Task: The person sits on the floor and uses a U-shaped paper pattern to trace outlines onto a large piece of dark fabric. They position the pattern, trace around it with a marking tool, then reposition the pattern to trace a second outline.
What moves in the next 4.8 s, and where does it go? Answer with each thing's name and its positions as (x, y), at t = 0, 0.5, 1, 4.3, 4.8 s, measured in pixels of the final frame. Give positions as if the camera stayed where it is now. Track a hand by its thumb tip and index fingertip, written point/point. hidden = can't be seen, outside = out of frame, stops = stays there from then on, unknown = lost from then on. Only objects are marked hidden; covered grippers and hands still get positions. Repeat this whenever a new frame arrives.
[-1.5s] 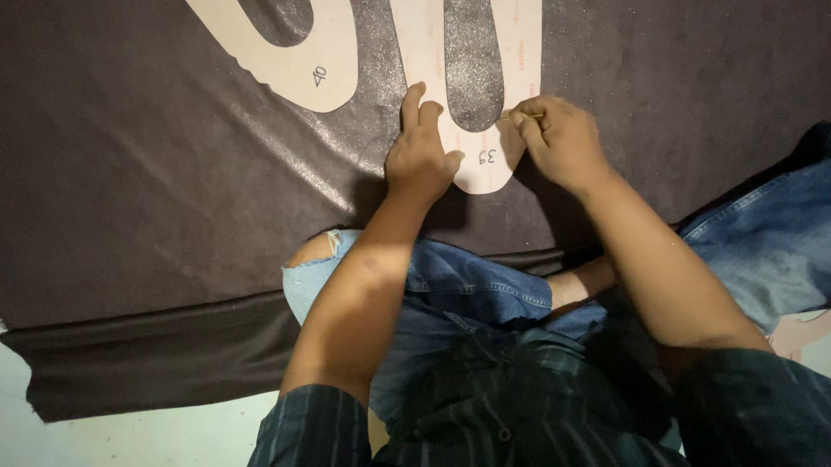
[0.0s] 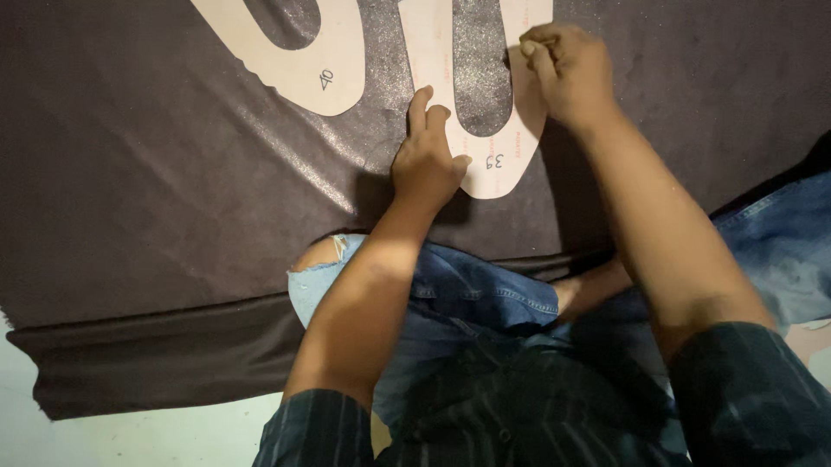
thin yellowish marking tool: (525, 44) (518, 22) hidden hidden hidden
left hand: (467, 156)/(447, 114) (468, 158)/(448, 112) (467, 158)/(438, 93) stops
right hand: (527, 48)/(531, 44) (523, 19)/(525, 18) (527, 19)/(531, 20) (566, 21)/(571, 20) (562, 31)/(567, 26)

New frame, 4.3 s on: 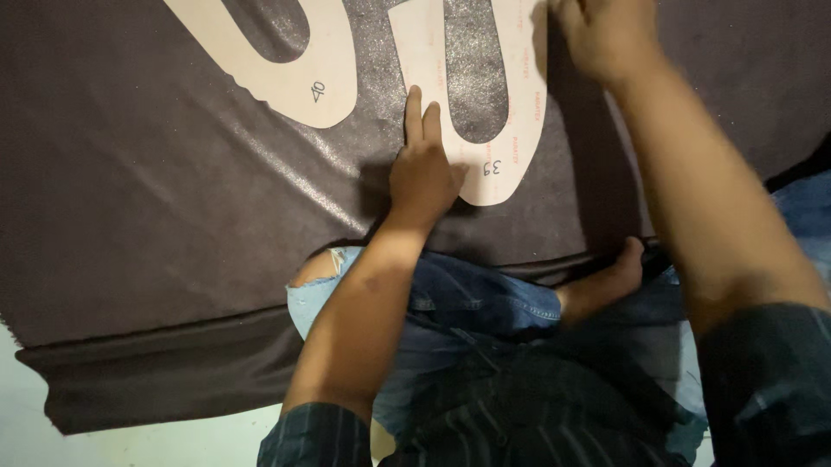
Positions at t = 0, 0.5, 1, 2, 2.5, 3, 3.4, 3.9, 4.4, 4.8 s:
U-shaped paper pattern marked 39: (486, 157) (484, 157) (485, 158) (484, 161) (485, 160) (485, 160) (484, 158) (521, 144) (521, 139) (487, 159)
thin yellowish marking tool: hidden hidden (537, 146) (532, 177) (517, 206) (523, 200) (465, 204) (448, 175) (444, 168) (496, 209)
left hand: (462, 168)/(433, 103) (460, 168)/(434, 103) (464, 172)/(434, 107) (475, 187)/(433, 109) (474, 186)/(433, 111) (475, 185)/(435, 110) (460, 168)/(439, 116) (447, 159)/(440, 118) (435, 149)/(439, 117) (436, 148)/(442, 115)
right hand: (561, 21)/(568, 20) (558, 33)/(563, 27) (542, 148)/(546, 145) (527, 191)/(524, 186) (514, 213)/(510, 207) (522, 205)/(517, 200) (473, 212)/(467, 204) (454, 187)/(449, 179) (451, 177)/(448, 172) (504, 214)/(497, 208)

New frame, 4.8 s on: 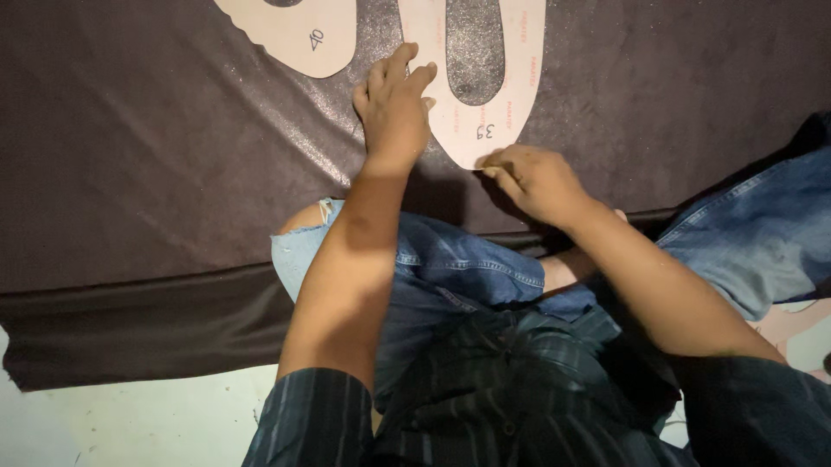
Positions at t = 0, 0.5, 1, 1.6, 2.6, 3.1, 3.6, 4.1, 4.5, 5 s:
U-shaped paper pattern marked 39: (478, 119) (478, 119) (481, 117) (520, 91) (476, 118) (501, 146) (465, 77) outside outside outside
U-shaped paper pattern marked 40: (297, 27) (297, 27) (297, 27) (297, 27) (297, 27) (297, 27) (297, 27) (297, 27) (199, 62) (204, 68)
thin yellowish marking tool: (484, 166) (560, 63) (506, 128) hidden hidden hidden (587, 165) (550, 100) (522, 50) (510, 57)
left hand: (428, 105)/(436, 71) (457, 141)/(432, 66) (465, 126)/(450, 106) (493, 175)/(482, 162) (435, 94)/(412, 88) (441, 117)/(447, 110) (431, 100)/(436, 86) (411, 69)/(396, 5) (295, 52)/(264, 14) (377, 65)/(347, 56)
right hand: (492, 171)/(485, 166) (550, 75)/(552, 67) (505, 134)/(500, 127) (445, 136)/(441, 131) (526, 90)/(528, 72) (590, 112)/(566, 127) (589, 130)/(563, 128) (546, 109)/(541, 100) (506, 64)/(513, 44) (487, 71)/(504, 40)

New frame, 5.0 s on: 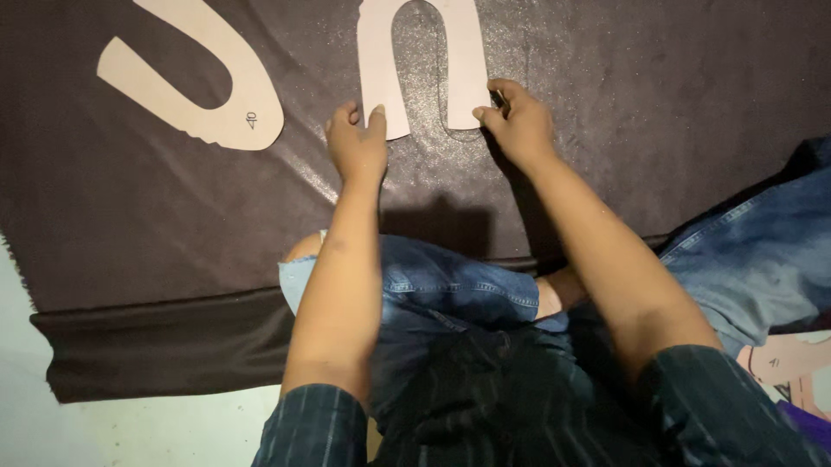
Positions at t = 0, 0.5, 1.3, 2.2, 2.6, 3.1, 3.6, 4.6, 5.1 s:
U-shaped paper pattern marked 39: (464, 32) (464, 51) (464, 62) (463, 55) (462, 56) (463, 59) (464, 61) (471, 67) (468, 75)
thin yellowish marking tool: (499, 100) (512, 99) (502, 108) (501, 107) (499, 107) (512, 105) stops
left hand: (379, 111)/(353, 104) (376, 116)/(357, 91) stops
right hand: (478, 113)/(493, 86) (500, 106)/(498, 86) (486, 123)/(487, 86) (486, 121)/(489, 87) (486, 120)/(487, 86) (501, 112)/(501, 83) (491, 116)/(492, 86) (493, 125)/(497, 93) (492, 123)/(496, 90)

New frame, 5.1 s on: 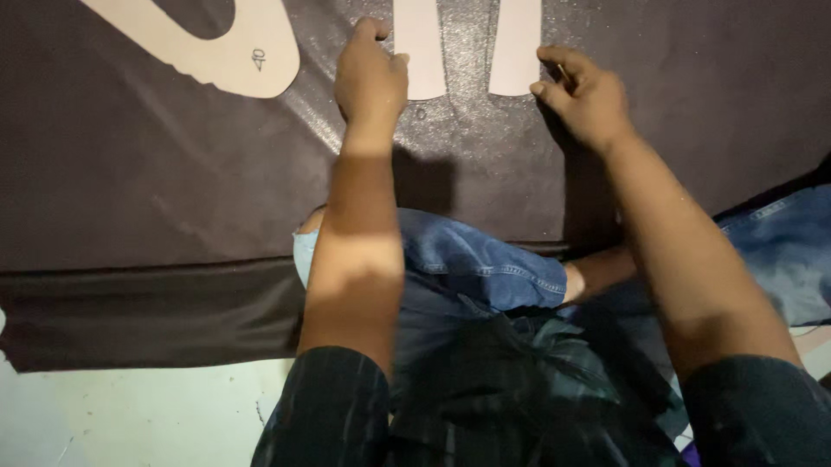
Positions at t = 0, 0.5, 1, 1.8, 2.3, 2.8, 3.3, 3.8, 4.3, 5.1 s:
U-shaped paper pattern marked 39: (518, 29) (519, 22) outside outside outside (523, 3) (522, 3) outside outside outside
left hand: (402, 60)/(384, 32) (410, 57)/(386, 32) (425, 54)/(389, 20) (422, 58)/(387, 23) (419, 52)/(389, 24) (414, 50)/(390, 23) (413, 51)/(391, 26) (414, 46)/(392, 22) (492, 76)/(457, 14) (496, 76)/(463, 18)
right hand: (535, 89)/(544, 51) (535, 87)/(543, 50) (536, 86)/(543, 50) (537, 85)/(544, 48) (536, 87)/(543, 49) (546, 79)/(545, 48) (535, 88)/(546, 50) (535, 84)/(546, 48) (533, 79)/(545, 45) (443, 2)/(438, 0)

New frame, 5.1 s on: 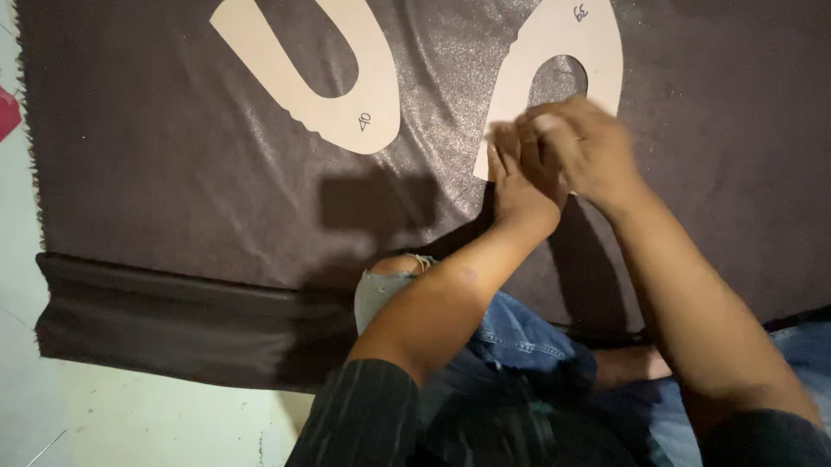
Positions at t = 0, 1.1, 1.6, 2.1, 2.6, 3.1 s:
thin yellowish marking tool: hidden (484, 168) (485, 161) (485, 154) (496, 116) (483, 164)
right hand: (543, 127)/(536, 122) (490, 173)/(488, 168) (498, 142)/(494, 140) (491, 159)/(490, 155) (501, 114)/(501, 110) (490, 159)/(495, 152)

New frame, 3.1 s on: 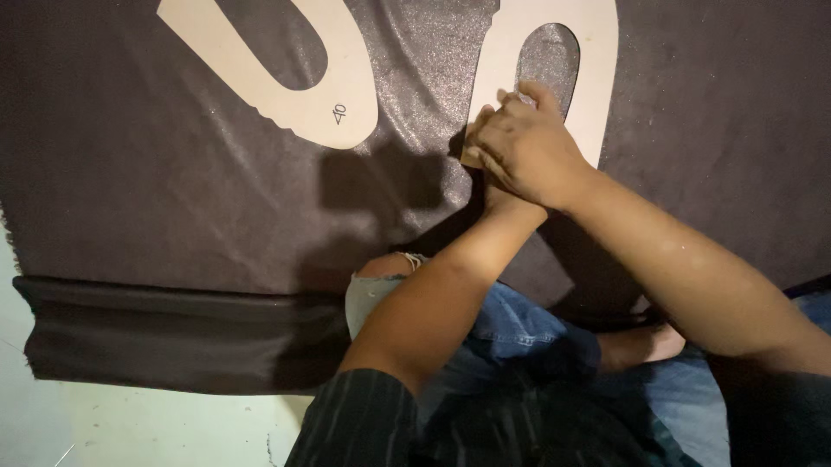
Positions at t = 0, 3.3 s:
U-shaped paper pattern marked 39: (556, 13) (592, 38)
left hand: (556, 169)/(533, 113) (561, 171)/(570, 119)

